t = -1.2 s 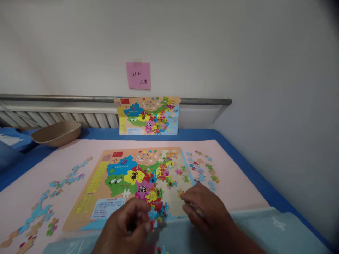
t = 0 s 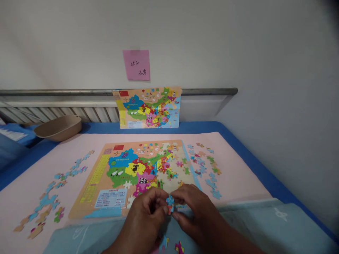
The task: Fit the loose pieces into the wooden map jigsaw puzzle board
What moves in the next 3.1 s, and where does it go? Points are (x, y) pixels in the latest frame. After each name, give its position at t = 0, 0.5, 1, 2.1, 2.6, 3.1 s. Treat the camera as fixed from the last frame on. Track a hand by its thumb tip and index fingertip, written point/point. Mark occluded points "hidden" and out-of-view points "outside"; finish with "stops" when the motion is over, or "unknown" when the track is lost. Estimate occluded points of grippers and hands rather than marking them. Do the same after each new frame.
blue and red jigsaw piece: (170, 204) (169, 203) (170, 200) (190, 182) (180, 196) (181, 197)
left hand: (168, 207)/(170, 201) (166, 205)/(167, 196) (161, 207)/(168, 210) (157, 205)/(164, 205) (149, 223)/(154, 224) unknown
right hand: (179, 211)/(171, 201) (179, 208)/(174, 204) (178, 204)/(174, 202) (191, 184)/(188, 179) (186, 200)/(183, 198) (188, 200)/(184, 197)

